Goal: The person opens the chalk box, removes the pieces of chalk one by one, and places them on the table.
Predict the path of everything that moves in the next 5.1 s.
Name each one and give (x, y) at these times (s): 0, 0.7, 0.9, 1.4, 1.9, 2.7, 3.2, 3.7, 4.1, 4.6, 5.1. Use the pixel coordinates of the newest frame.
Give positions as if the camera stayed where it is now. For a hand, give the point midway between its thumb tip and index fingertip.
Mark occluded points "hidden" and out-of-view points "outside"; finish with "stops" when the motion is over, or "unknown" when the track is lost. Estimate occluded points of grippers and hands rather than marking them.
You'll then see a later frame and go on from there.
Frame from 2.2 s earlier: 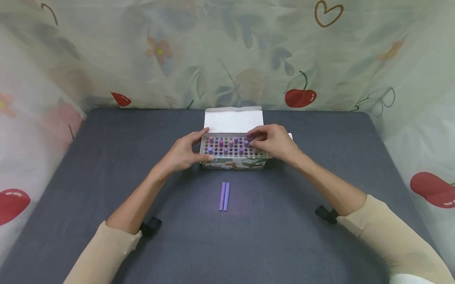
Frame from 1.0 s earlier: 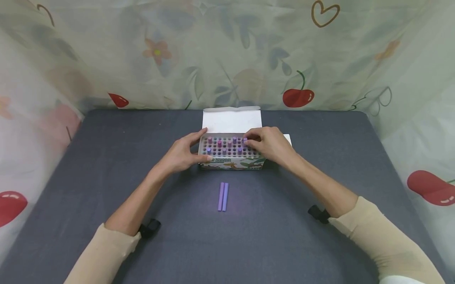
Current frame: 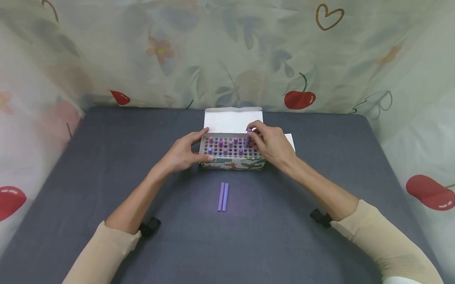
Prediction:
light purple chalk stick: (248, 138) (248, 139) (249, 141) (248, 154) (244, 169) (237, 186) (234, 193) (233, 195) (232, 197) stops
right hand: (247, 133) (250, 133) (251, 135) (248, 145) (244, 157) (237, 171) (235, 176) (233, 179) stops

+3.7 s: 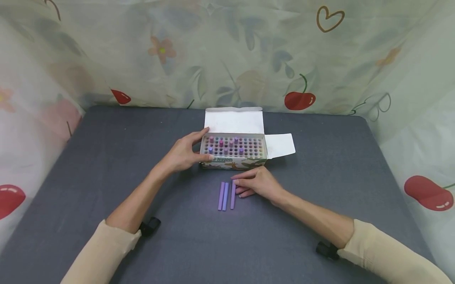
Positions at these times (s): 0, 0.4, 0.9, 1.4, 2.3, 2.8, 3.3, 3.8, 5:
right hand: (233, 179) (233, 180) (233, 181) (233, 182) (243, 164) (247, 150) (246, 148) (244, 150) (240, 153)

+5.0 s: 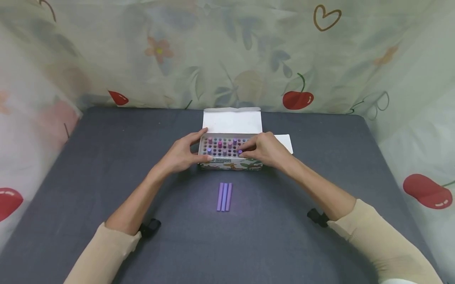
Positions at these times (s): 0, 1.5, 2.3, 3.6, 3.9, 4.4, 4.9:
darker purple chalk stick: (240, 152) (243, 143) (244, 147) (244, 179) (242, 183) (238, 191) (237, 195)
right hand: (239, 153) (243, 135) (243, 138) (242, 166) (239, 170) (237, 175) (236, 180)

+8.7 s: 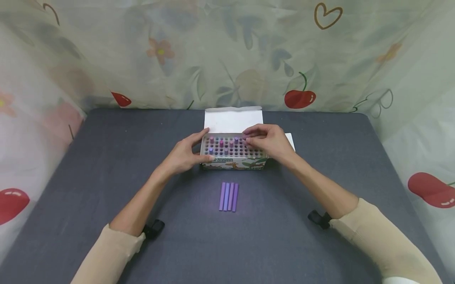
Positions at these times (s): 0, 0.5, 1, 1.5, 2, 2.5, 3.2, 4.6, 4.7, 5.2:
light purple chalk stick: (236, 140) (236, 140) (236, 140) (236, 140) (236, 138) (239, 136) (241, 136) (249, 160) (251, 162) (251, 172)
right hand: (244, 139) (240, 139) (238, 141) (234, 142) (235, 138) (237, 134) (242, 129) (248, 148) (248, 150) (249, 159)

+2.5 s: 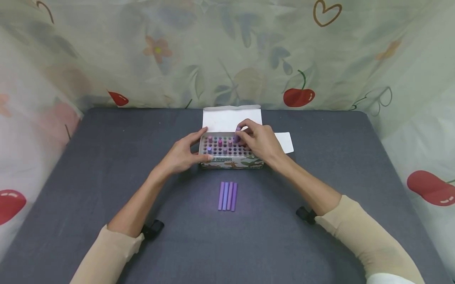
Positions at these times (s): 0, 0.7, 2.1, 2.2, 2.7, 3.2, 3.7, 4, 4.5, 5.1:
light purple chalk stick: (237, 135) (239, 135) (248, 160) (249, 162) (250, 172) (247, 182) (244, 191) (242, 194) (242, 196) (239, 198)
right hand: (236, 133) (240, 129) (246, 147) (247, 149) (248, 158) (246, 168) (242, 177) (241, 179) stops

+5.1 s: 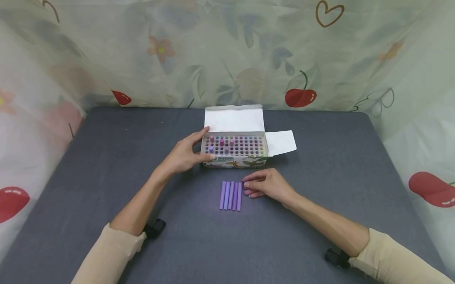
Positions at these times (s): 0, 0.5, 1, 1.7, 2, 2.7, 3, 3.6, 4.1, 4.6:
right hand: (243, 182) (244, 182) (242, 181) (244, 164) (242, 155) (242, 138) (235, 137) (232, 140) stops

